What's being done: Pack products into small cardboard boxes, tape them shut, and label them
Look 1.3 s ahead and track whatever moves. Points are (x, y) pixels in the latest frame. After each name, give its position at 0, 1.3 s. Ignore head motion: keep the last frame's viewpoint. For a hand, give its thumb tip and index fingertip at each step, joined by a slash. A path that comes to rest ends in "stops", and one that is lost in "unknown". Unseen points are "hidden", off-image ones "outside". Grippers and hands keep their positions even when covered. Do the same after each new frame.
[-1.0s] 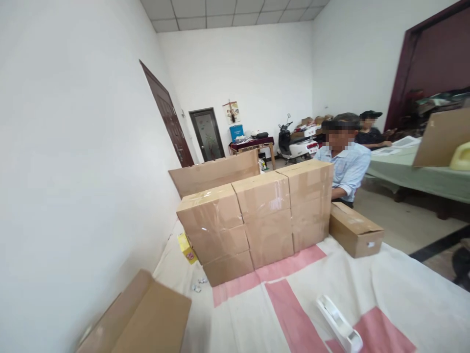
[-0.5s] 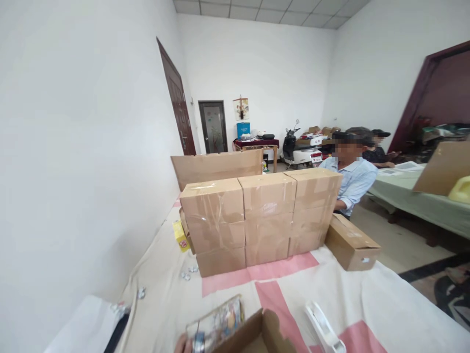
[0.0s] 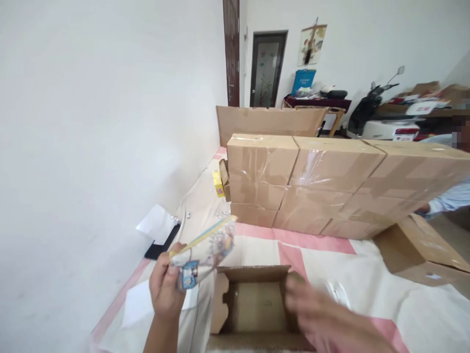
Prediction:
left hand: (176, 261)/(182, 265) (233, 285)/(233, 256)

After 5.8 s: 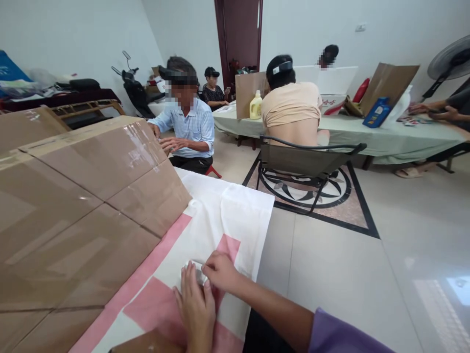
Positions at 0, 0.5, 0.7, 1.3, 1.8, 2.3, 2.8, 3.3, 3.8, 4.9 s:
small cardboard box: (147, 344) (147, 344) (147, 344) (147, 344) (147, 344) (147, 344) (147, 344) outside outside outside
strip of clear tape: hidden hidden hidden hidden hidden (214, 278) outside outside outside outside
left hand: (203, 282)/(192, 265) (214, 278)/(190, 268) (211, 278)/(187, 269) (206, 277)/(186, 269) (209, 275)/(188, 268) (208, 278)/(191, 268) outside outside outside outside

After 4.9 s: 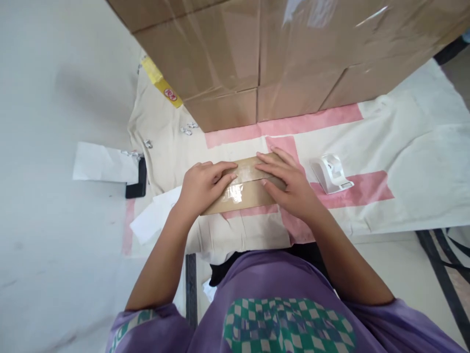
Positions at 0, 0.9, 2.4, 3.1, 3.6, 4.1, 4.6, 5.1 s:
small cardboard box: (241, 185) (252, 183) (252, 183) (244, 190) (227, 195) (231, 190) (237, 183) outside
strip of clear tape: (241, 176) (232, 187) (232, 187) (239, 180) (218, 188) (223, 184) (229, 178) hidden
small white label sticker: hidden hidden (164, 227) (298, 195) (244, 201) (278, 192) (357, 173) outside
left hand: (239, 181)/(236, 168) (182, 213)/(165, 208) (160, 232)/(152, 222) (189, 193)/(198, 177) (201, 193)/(199, 186) unknown

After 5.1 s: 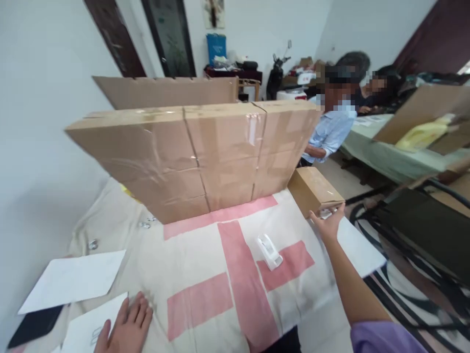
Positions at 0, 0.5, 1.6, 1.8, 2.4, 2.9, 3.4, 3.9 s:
small cardboard box: (316, 193) (303, 182) stops
small cardboard box: (142, 182) (142, 182) (88, 270) (178, 277) (222, 264) (218, 261) (218, 276) (206, 282)
yellow product carton: (128, 188) (128, 188) (75, 344) (168, 333) outside (195, 279) (224, 285) (202, 282)
small white label sticker: (325, 213) hidden hidden hidden (308, 189) stops
left hand: (114, 312)/(127, 300) (77, 317)/(100, 295) outside (151, 348)/(123, 344) outside/(178, 333) (191, 300)/(195, 259) (223, 300)/(231, 266) (184, 289)/(192, 281)
right hand: (310, 211)/(342, 201) (246, 203)/(249, 188) (86, 307)/(67, 331) (186, 309)/(177, 307) (251, 280)/(239, 256) (241, 297)/(229, 305) (239, 323)/(229, 314) (247, 311)/(236, 285)

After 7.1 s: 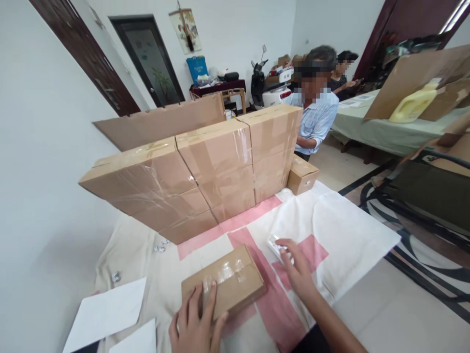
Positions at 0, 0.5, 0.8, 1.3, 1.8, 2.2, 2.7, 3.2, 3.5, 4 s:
small cardboard box: (222, 282) (217, 282) (214, 288) stops
strip of clear tape: hidden hidden hidden hidden (296, 269) (295, 277) (277, 308) (250, 322) (248, 323) (226, 338)
left hand: (214, 308)/(213, 285) (211, 303)/(211, 283) (253, 320)/(259, 307) (290, 264)/(277, 239) (291, 263)/(277, 239) (286, 273)/(280, 260) (276, 314)/(278, 322) (249, 316)/(253, 314) (244, 321)/(248, 333) outside
right hand: (280, 250)/(274, 246) (300, 253)/(294, 257) (290, 241)/(289, 253) (291, 245)/(294, 256) (292, 264)/(304, 278) (300, 279)/(301, 283) (284, 308)/(283, 312) (259, 337)/(257, 339) (252, 325)/(252, 330) (261, 308)/(267, 316)

